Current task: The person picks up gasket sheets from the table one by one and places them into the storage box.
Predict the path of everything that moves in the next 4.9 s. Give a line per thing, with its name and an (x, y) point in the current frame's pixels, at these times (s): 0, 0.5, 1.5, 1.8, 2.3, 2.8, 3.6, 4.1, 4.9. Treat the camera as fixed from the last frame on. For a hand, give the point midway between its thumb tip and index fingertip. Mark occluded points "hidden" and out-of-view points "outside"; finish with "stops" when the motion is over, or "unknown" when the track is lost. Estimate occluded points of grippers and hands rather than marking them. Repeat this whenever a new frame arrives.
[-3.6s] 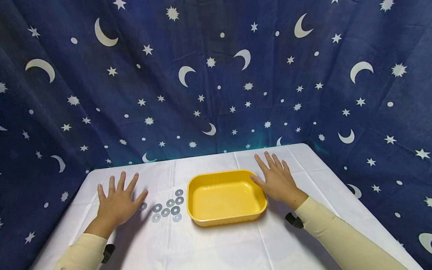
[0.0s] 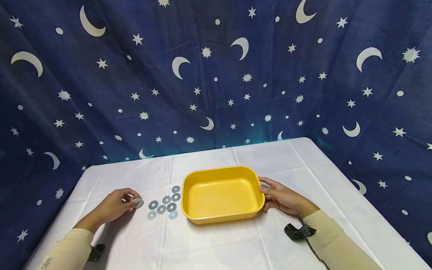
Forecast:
silver metal washer: (138, 202) (148, 195) (195, 182) (203, 185) (212, 190) (214, 200) (213, 208) stops
left hand: (138, 203) (148, 195) (194, 183) (204, 186) (212, 192) (216, 199) (215, 208) (216, 206) (188, 183)

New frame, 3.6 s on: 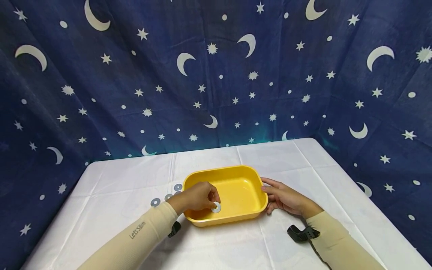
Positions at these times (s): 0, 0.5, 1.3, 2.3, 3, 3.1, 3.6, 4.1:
left hand: (218, 207) (219, 206) (191, 182) (156, 198) (156, 204) stops

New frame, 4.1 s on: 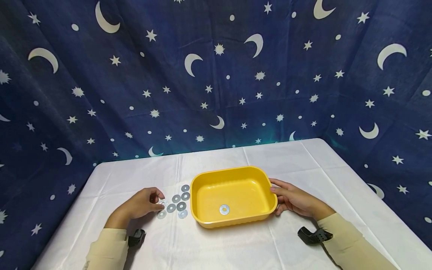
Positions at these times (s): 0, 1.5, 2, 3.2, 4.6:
silver metal washer: (162, 202) (168, 195) (180, 185) (214, 185) (223, 199)
left hand: (164, 206) (168, 194) (180, 183) (215, 183) (224, 197)

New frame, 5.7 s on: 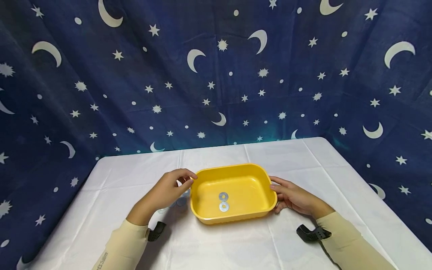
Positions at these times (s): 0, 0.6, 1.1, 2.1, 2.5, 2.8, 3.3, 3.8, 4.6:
silver metal washer: (161, 210) (161, 210) (161, 210) (161, 208) (162, 208) (161, 208) (162, 210) (165, 207) (181, 188)
left hand: (196, 182) (174, 200) (165, 207) (162, 212) (162, 212) (162, 212) (161, 211) (164, 208) (180, 189)

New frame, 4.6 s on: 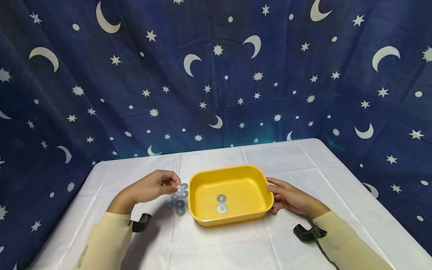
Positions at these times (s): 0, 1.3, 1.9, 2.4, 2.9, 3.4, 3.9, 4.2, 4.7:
silver metal washer: (179, 190) (228, 178) (238, 190) (236, 198) stops
left hand: (178, 190) (229, 178) (238, 192) (236, 198) (235, 199) (232, 185) (207, 181) (189, 183) (173, 193)

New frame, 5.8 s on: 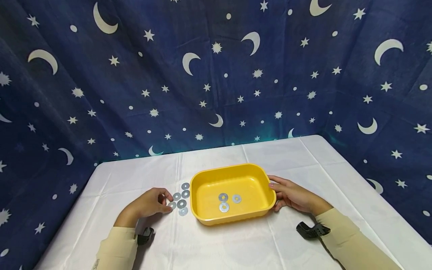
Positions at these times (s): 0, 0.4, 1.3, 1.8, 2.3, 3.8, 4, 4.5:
silver metal washer: (171, 205) (171, 205) (172, 201) (179, 188) (198, 182) (216, 202) stops
left hand: (172, 209) (172, 209) (172, 202) (178, 188) (199, 183) (217, 202) (217, 202) (220, 192)

